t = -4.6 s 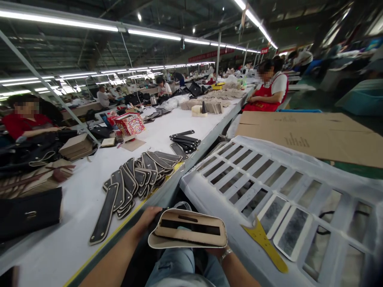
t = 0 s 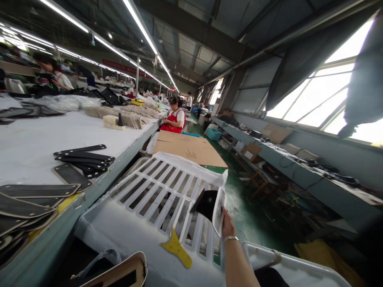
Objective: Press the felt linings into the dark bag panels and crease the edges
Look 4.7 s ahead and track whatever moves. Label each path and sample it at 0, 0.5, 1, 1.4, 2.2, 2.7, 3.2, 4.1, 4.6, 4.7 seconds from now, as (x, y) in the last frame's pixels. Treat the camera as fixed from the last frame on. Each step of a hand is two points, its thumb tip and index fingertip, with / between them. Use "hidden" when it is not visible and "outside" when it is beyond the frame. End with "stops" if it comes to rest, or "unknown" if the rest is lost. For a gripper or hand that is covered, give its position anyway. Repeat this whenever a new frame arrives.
black lining with white-edged felt base: hidden (144, 286) (65, 260) (53, 260) (61, 280) (72, 286) outside outside outside outside

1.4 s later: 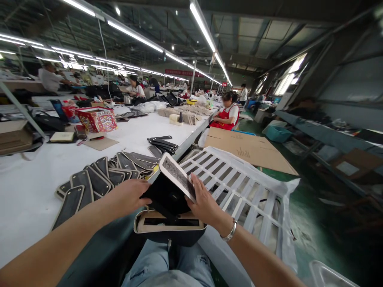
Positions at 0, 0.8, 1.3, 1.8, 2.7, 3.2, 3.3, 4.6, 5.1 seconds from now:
black lining with white-edged felt base: (175, 185) (175, 198) (176, 205) (173, 208) (169, 221) (170, 221) (168, 220) (171, 221) (177, 214)
left hand: (149, 199)/(150, 195) (144, 212)/(146, 212) (142, 212)/(140, 201) (139, 226)/(142, 213) (137, 224)/(139, 208) (136, 227)/(147, 218) (137, 225)/(144, 224) (177, 249)/(196, 221) (178, 242)/(197, 214)
right hand: (189, 197)/(191, 173) (187, 210)/(183, 186) (195, 213)/(185, 196) (188, 210)/(174, 204) (186, 221)/(172, 214) (180, 225)/(169, 213) (179, 236)/(166, 214) unknown

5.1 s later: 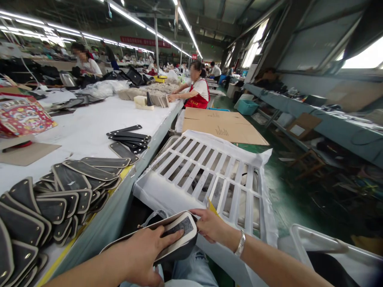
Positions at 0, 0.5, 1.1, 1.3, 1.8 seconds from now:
black bag shell with beige interior: (157, 247) (157, 242) (147, 253) stops
black lining with white-edged felt base: (154, 241) (158, 239) (150, 247) stops
left hand: (159, 286)/(182, 231) (173, 263)/(184, 238) (164, 257)/(184, 241) (161, 262)/(184, 248) (162, 266)/(183, 249)

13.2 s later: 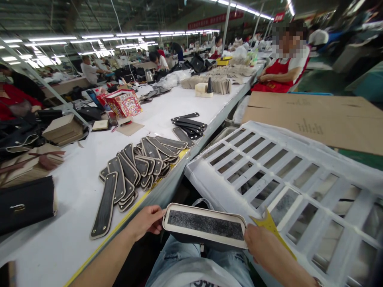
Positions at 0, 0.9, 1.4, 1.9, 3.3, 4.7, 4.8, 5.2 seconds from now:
black bag shell with beige interior: (203, 234) (197, 232) (195, 232) (197, 233) (199, 230) (207, 249) (208, 251) (211, 253)
black lining with white-edged felt base: (205, 225) (197, 226) (196, 225) (197, 225) (199, 224) (208, 236) (209, 239) (212, 242)
right hand: (259, 242)/(252, 245) (247, 239)/(254, 250) unknown

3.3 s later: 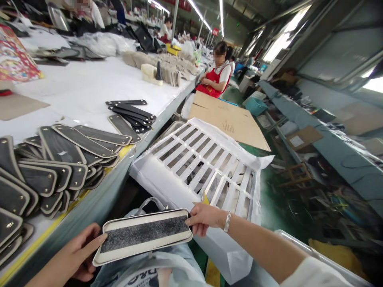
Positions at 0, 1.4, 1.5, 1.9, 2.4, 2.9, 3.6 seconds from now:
black bag shell with beige interior: (145, 241) (153, 258) (155, 259) (158, 263) (161, 267) (161, 270) (152, 252)
black lining with white-edged felt base: (145, 234) (155, 243) (156, 246) (159, 250) (163, 251) (162, 252) (151, 250)
right hand: (184, 224)/(191, 227) (195, 249)/(189, 238) (197, 249)/(190, 237) (202, 242)/(195, 225) (204, 244)/(195, 239) (199, 240)/(196, 244) (198, 258)/(191, 242)

